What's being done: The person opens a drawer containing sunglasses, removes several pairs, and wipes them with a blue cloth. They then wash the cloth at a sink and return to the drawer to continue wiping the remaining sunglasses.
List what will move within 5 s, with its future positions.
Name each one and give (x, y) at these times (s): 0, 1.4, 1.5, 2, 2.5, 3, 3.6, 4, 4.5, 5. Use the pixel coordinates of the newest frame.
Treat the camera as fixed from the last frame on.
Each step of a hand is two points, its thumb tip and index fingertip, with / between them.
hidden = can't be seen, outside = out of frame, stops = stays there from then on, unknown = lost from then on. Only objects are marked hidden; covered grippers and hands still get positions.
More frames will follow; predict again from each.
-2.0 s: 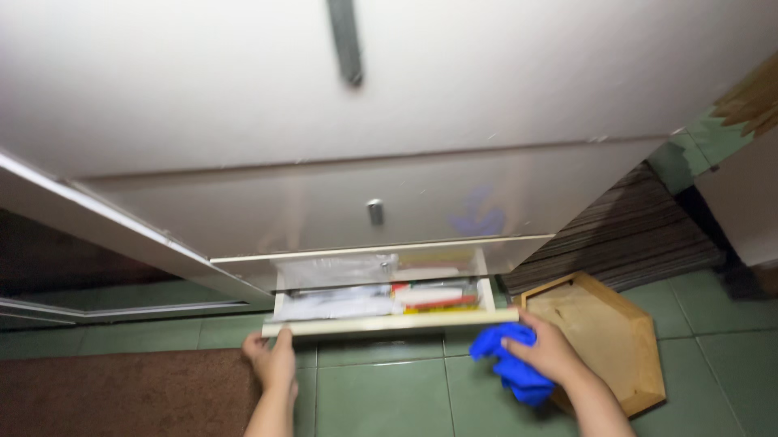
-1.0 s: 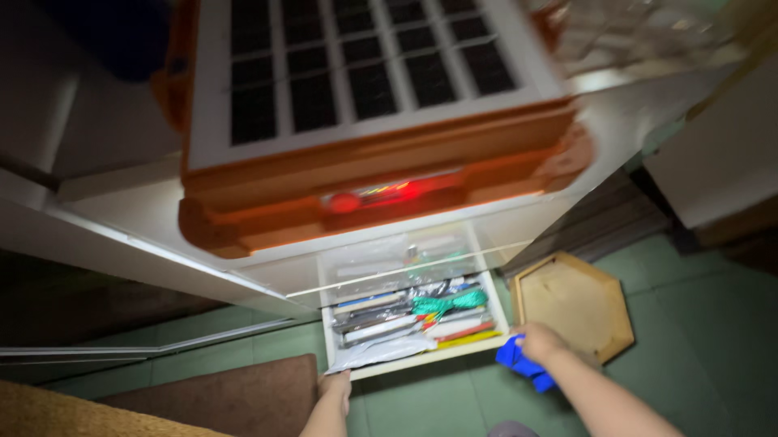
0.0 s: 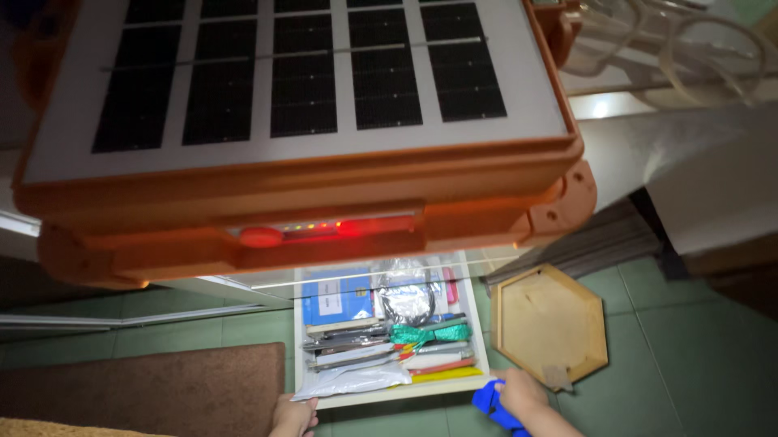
blue cloth: (496, 407) (501, 396) (503, 396) (501, 399) (501, 397) (505, 397) (505, 397) (504, 395) (500, 390) (516, 387)
white drawer filled with items: (387, 330) (385, 326) (387, 326) (387, 328) (387, 326) (388, 326) (388, 326) (387, 323) (382, 325) (371, 324)
left hand: (318, 397)/(313, 397) (369, 413)/(352, 368) (370, 414)/(353, 369) (376, 400)/(353, 366) stops
right hand: (497, 387)/(490, 372) (502, 379)/(499, 370) (507, 382)/(505, 372) (509, 386)/(506, 375) (505, 382)/(493, 369) (505, 382)/(493, 369) (501, 383)/(491, 371) (504, 380)/(495, 369) (499, 375)/(494, 363) (500, 373)/(503, 357)

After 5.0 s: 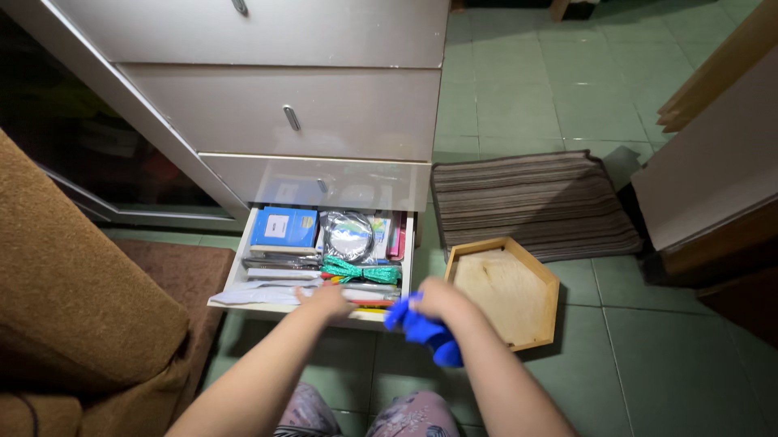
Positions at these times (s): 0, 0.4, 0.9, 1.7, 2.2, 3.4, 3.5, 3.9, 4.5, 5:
blue cloth: (424, 329) (419, 257) (500, 154) (521, 68) (419, 204) outside outside hidden hidden outside
left hand: (352, 311)/(342, 289) (420, 255)/(420, 238) (501, 127)/(488, 126) (528, 54)/(533, 41) (423, 177)/(434, 162) outside outside unknown
right hand: (410, 307)/(420, 301) (422, 253)/(428, 235) (533, 133)/(528, 131) (573, 11)/(574, 9) (453, 171)/(488, 140) unknown

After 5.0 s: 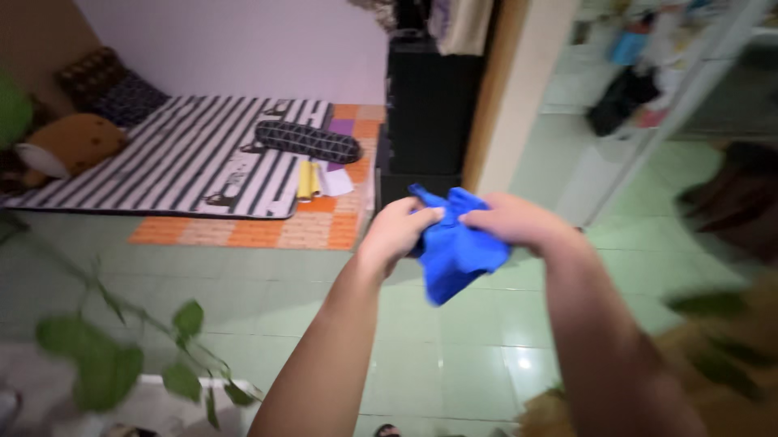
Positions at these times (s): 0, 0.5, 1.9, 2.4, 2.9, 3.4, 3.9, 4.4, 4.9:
blue cloth: (457, 244) (526, 132) (777, 92) outside outside outside outside outside outside
left hand: (437, 210)/(433, 219) (513, 102)/(506, 112) outside/(771, 88) outside outside outside outside outside outside
right hand: (466, 216)/(466, 225) (533, 112)/(536, 127) outside outside outside outside outside outside outside

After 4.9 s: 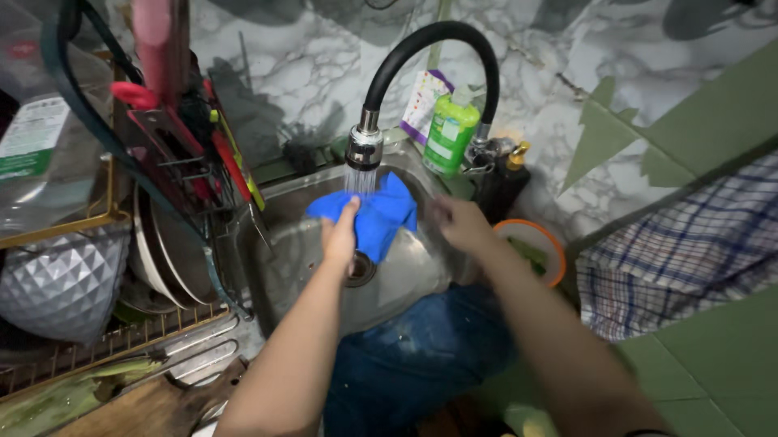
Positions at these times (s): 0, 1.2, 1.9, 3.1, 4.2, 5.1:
blue cloth: (374, 214) (353, 219) (373, 228) (350, 208) (360, 216) (365, 220)
left hand: (352, 202)/(343, 200) (342, 179)/(329, 160) (366, 217)/(374, 211) (335, 190)/(334, 188) (355, 184)/(373, 179) (370, 187)/(374, 180)
right hand: (430, 222)/(425, 205) (360, 200)/(369, 194) (395, 142)/(386, 139) (369, 189)/(364, 178) (355, 211)/(338, 217) (358, 218)/(346, 225)

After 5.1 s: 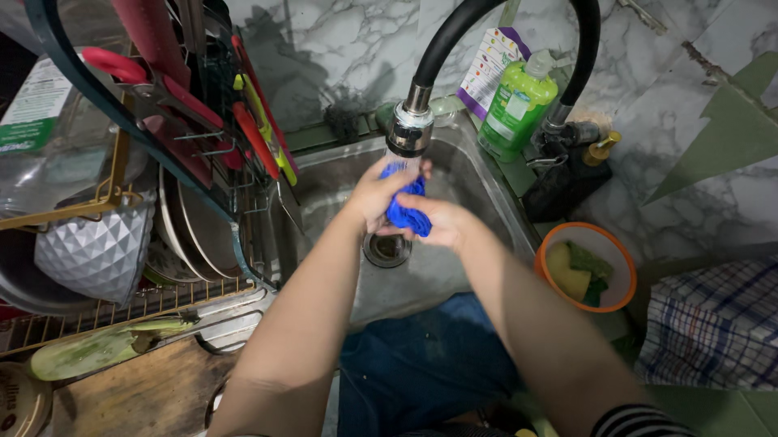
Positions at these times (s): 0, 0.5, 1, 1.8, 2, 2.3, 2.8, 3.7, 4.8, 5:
blue cloth: (406, 204) (408, 216) (422, 222) (424, 241) (434, 219) (469, 238) (441, 237) (440, 228) outside outside
left hand: (415, 168)/(420, 159) (415, 173)/(401, 184) (420, 190)/(405, 193) (421, 213)/(421, 217) (443, 205)/(430, 193) (447, 235)/(478, 199) (430, 241)/(427, 230) (438, 251)/(433, 246) outside outside
right hand: (398, 200)/(385, 205) (448, 206)/(462, 176) (462, 191)/(429, 210) (427, 243)/(430, 226) (428, 247)/(430, 225) (448, 240)/(441, 241) (440, 242)/(447, 231) (447, 219)/(446, 211) outside outside

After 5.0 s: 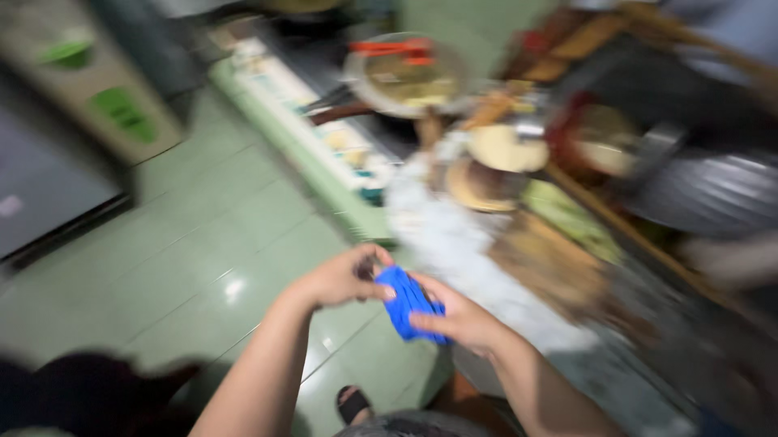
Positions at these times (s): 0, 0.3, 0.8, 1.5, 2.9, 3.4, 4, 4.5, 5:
blue cloth: (411, 305) (233, 222) outside outside outside outside outside outside outside
left hand: (390, 294)/(393, 270) (200, 215)/(203, 205) outside outside outside outside outside outside outside
right hand: (413, 324)/(403, 279) (223, 235)/(234, 207) outside outside outside outside outside outside outside

